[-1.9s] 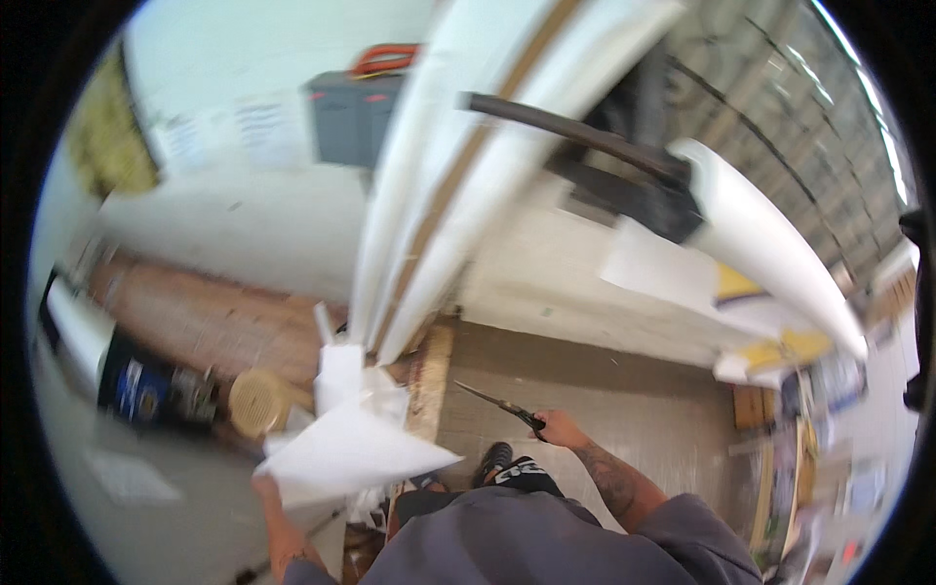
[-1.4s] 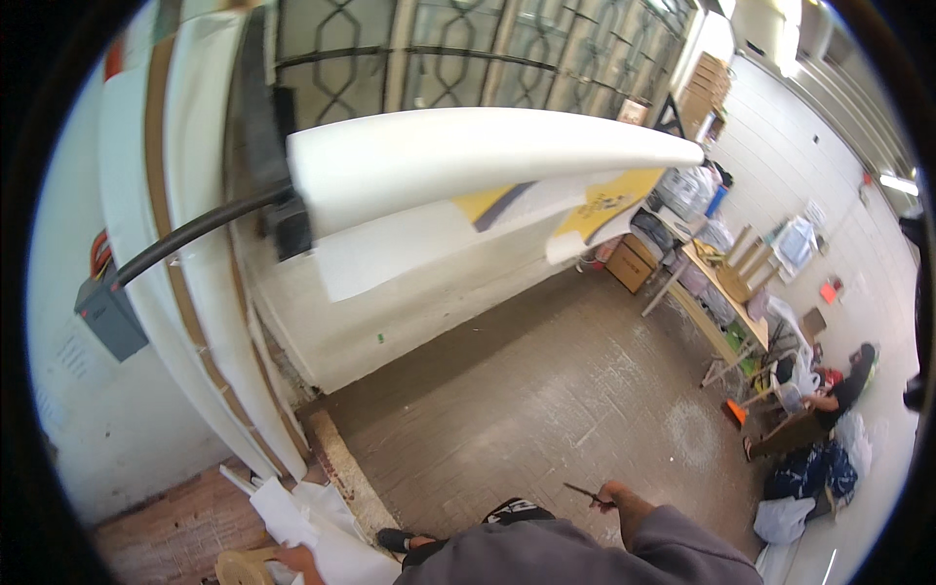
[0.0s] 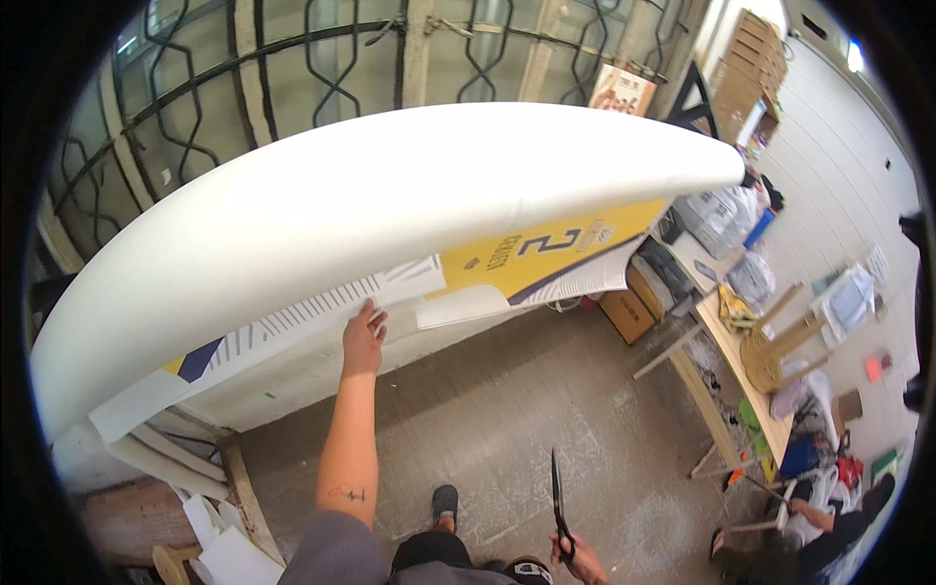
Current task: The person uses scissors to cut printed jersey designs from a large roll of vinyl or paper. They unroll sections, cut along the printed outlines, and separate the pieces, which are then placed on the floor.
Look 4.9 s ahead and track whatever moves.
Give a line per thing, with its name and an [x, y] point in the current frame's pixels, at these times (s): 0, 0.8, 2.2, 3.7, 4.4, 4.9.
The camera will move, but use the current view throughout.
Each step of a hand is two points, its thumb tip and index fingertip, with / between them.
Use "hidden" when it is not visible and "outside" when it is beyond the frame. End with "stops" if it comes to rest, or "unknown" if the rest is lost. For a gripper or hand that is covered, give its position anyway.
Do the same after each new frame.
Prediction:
black scissors: [559, 512] [486, 391] [447, 352] [418, 323] [412, 324] [407, 297]
large roll of printed jersey paper: [395, 190] [382, 171] [404, 168] [429, 177] [427, 162] [400, 155]
left hand: [368, 301]/[371, 302] [386, 415]/[384, 412] [398, 349]/[382, 315] [537, 195]/[542, 121] [515, 173]/[486, 88] [491, 36]/[436, 35]
right hand: [564, 542]/[554, 544] [494, 437]/[490, 429] [458, 401]/[445, 381] [442, 372]/[438, 351] [431, 372]/[423, 350] [428, 355]/[421, 331]

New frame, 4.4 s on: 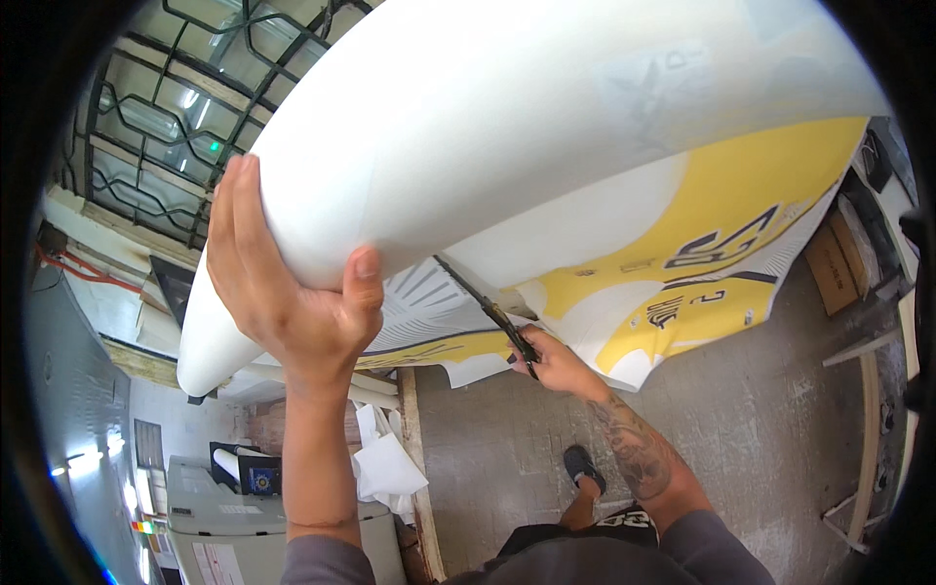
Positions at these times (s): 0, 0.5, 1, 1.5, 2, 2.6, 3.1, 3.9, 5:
black scissors: [494, 313] [485, 286] [481, 265] [476, 257] [489, 269] [725, 498] [673, 473] [536, 306] [473, 274]
large roll of printed jersey paper: [475, 124] [457, 118] [485, 91] [468, 68] [463, 62] [496, 39] [474, 55] [455, 77] [430, 86]
left hand: [364, 243]/[256, 167] [251, 66]/[261, 78] [285, 83]/[263, 74] [300, 76]/[219, 31] outside/[288, 19] [418, 160]/[328, 151] [564, 542]/[566, 523] [227, 203]/[154, 160] [152, 54]/[154, 46]
right hand: [504, 369]/[506, 341] [498, 354]/[498, 324] [496, 319]/[497, 288] [494, 318]/[493, 277] [518, 336]/[518, 314] [718, 535]/[717, 531] [687, 516]/[679, 502] [548, 382]/[556, 348] [482, 330]/[484, 300]

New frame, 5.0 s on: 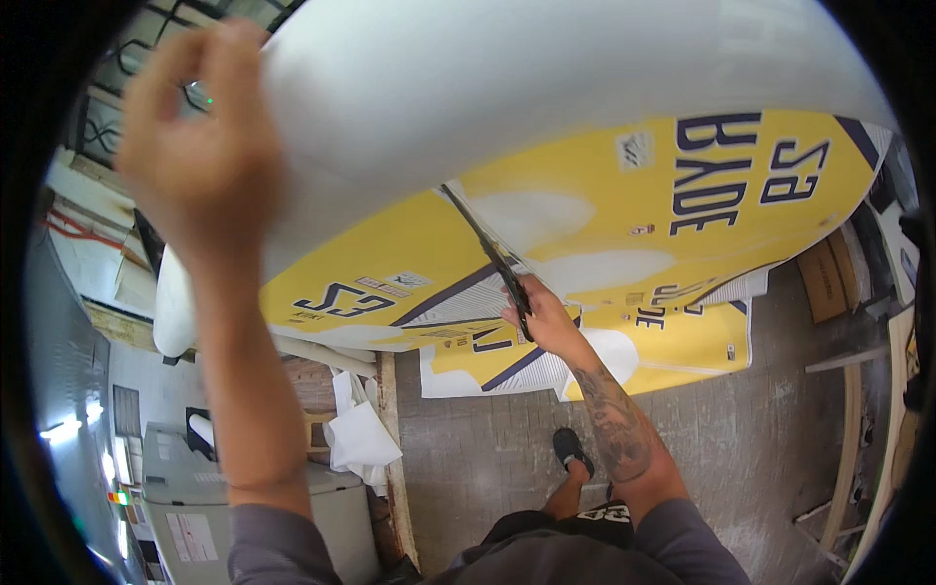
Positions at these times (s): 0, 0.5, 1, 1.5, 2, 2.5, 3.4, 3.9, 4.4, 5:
black scissors: [502, 266] [496, 271] [493, 279] [487, 244] [509, 274] [611, 441] [589, 380] [465, 267] [443, 247] [416, 242]
large roll of printed jersey paper: [483, 80] [480, 87] [487, 74] [476, 50] [500, 58] [537, 36] [491, 44] [399, 21] [413, 16] outside
left hand: [279, 3]/outside [401, 31]/outside [396, 132]/[263, 45] outside [387, 52]/outside [384, 143]/[272, 117] [198, 227]/[124, 162] unknown
right hand: [505, 318]/[508, 290] [505, 329]/[506, 303] [498, 338]/[493, 309] [500, 320]/[498, 282] [513, 332]/[514, 307] [628, 474]/[624, 460] [593, 437]/[606, 411] [474, 336]/[483, 299] [461, 333]/[463, 294] [454, 334]/[457, 292]

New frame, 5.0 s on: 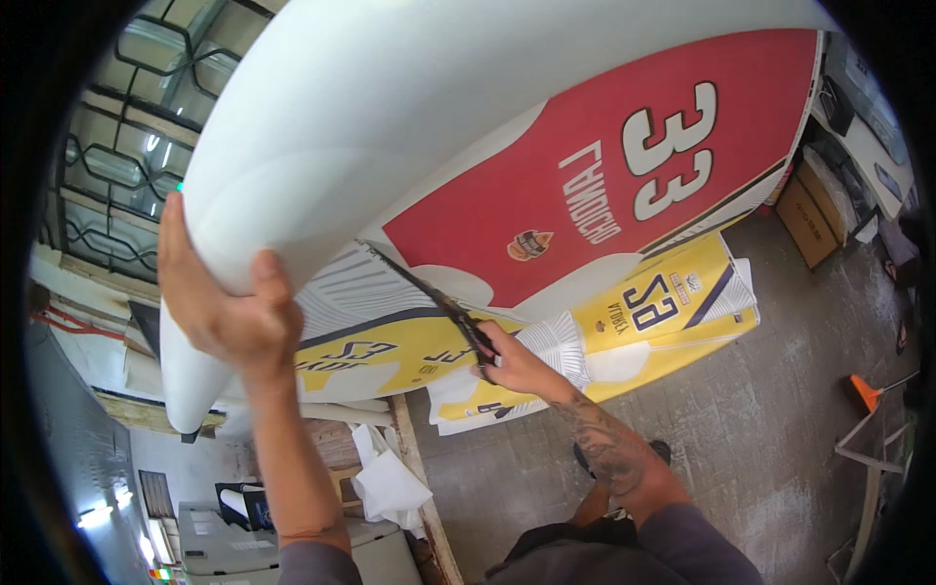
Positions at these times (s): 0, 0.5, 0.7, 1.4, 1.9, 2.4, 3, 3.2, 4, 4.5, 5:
black scissors: [443, 304] [489, 317] [472, 306] [490, 315] [481, 312] [512, 343] [475, 305] [480, 297] [472, 271] [446, 237] [370, 211]
large roll of printed jersey paper: [388, 102] [447, 57] [440, 57] [346, 122] [384, 108] [394, 108] [398, 106] [372, 110] [276, 38] outside hidden
left hand: [261, 233]/[181, 195] [255, 98]/[261, 90] [315, 180]/[237, 135] [230, 96]/[225, 101] [279, 145]/[239, 102] [269, 127]/[240, 105] [270, 118]/[248, 97] [223, 79]/[231, 81] outside/[213, 19] [204, 6]/[194, 10] unknown
right hand: [481, 364]/[478, 335] [501, 364]/[499, 338] [500, 361]/[496, 332] [507, 369]/[503, 345] [498, 362]/[490, 336] [527, 394]/[521, 373] [497, 358]/[491, 333] [493, 349]/[488, 322] [491, 334]/[484, 306] [488, 295]/[478, 266] [411, 273]/[401, 242]

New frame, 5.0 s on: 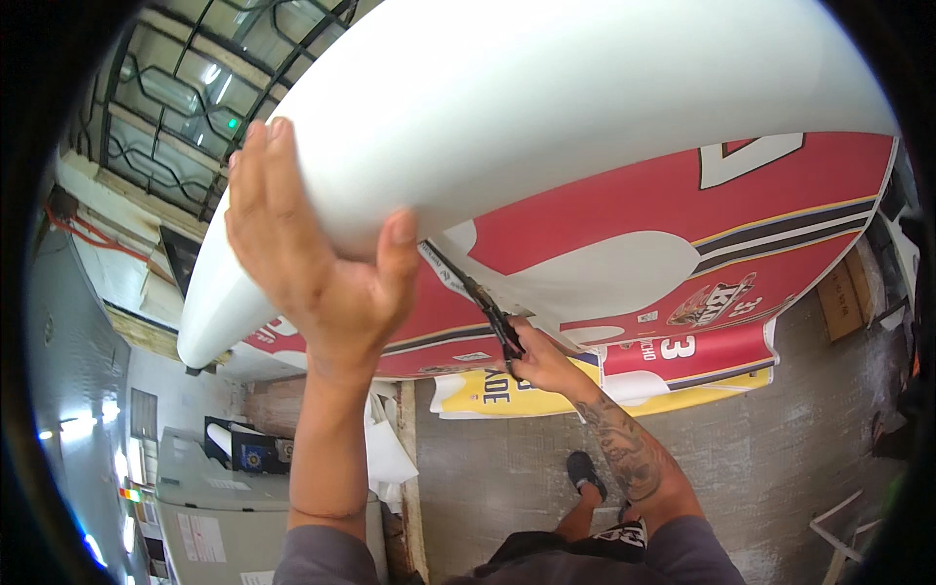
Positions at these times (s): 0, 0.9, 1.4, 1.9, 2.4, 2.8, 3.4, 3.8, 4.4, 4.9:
black scissors: [484, 301] [500, 285] [510, 296] [539, 317] [526, 308] [525, 317] [528, 317] [530, 300] [537, 311] [545, 332]
large roll of printed jersey paper: [490, 110] [545, 119] [553, 118] [495, 145] [510, 159] [548, 144] [453, 107] [493, 125] [515, 182] [397, 242]
left hand: [407, 193]/[290, 118] [459, 81]/[404, 45] [486, 195]/[377, 105] [417, 85]/[379, 62] [454, 61]/[432, 58] [501, 215]/[395, 118] [388, 124]/[323, 73] [416, 86]/[381, 71] [481, 183]/[392, 88] [466, 213]/[386, 158]
right hand: [509, 363]/[505, 335] [519, 338]/[517, 308] [530, 353]/[528, 326] [542, 363]/[540, 336] [544, 360]/[540, 334] [528, 360]/[527, 333] [532, 367]/[531, 341] [538, 358]/[538, 333] [541, 356]/[539, 330] [541, 367]/[538, 344]

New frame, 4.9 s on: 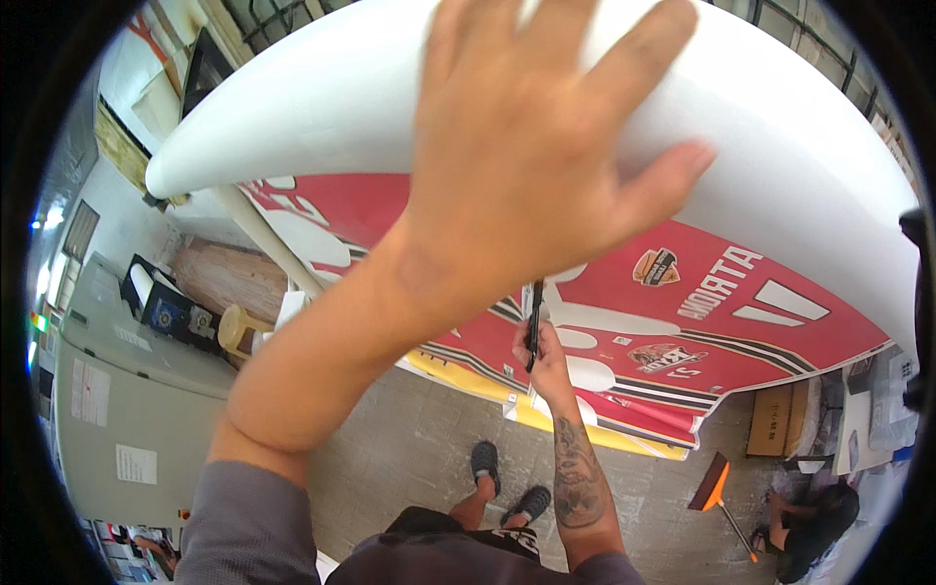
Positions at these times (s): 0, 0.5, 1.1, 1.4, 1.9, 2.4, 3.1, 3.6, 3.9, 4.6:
black scissors: [534, 319] [536, 286] [519, 307] [530, 290] [525, 247] [520, 230] [528, 244] [530, 266] [523, 268] [512, 266]
large roll of printed jersey paper: [548, 117] [571, 101] [642, 131] [634, 93] [669, 102] [671, 85] [727, 109] [632, 86] [724, 120] [686, 95]
left hand: [673, 146]/[618, 21] outside/[604, 10] [592, 137]/[544, 78] [663, 3]/[603, 6] [643, 55]/outside [658, 20]/outside [702, 106]/outside outside [701, 111]/outside [685, 7]/outside
right hand: [512, 353]/[521, 328] [517, 338]/[523, 315] [504, 350]/[511, 325] [508, 335]/[514, 310] [509, 302]/[522, 276] [518, 302]/[524, 277] [519, 316]/[530, 286] [522, 324]/[533, 305] [514, 322]/[523, 302] [498, 337]/[510, 313]

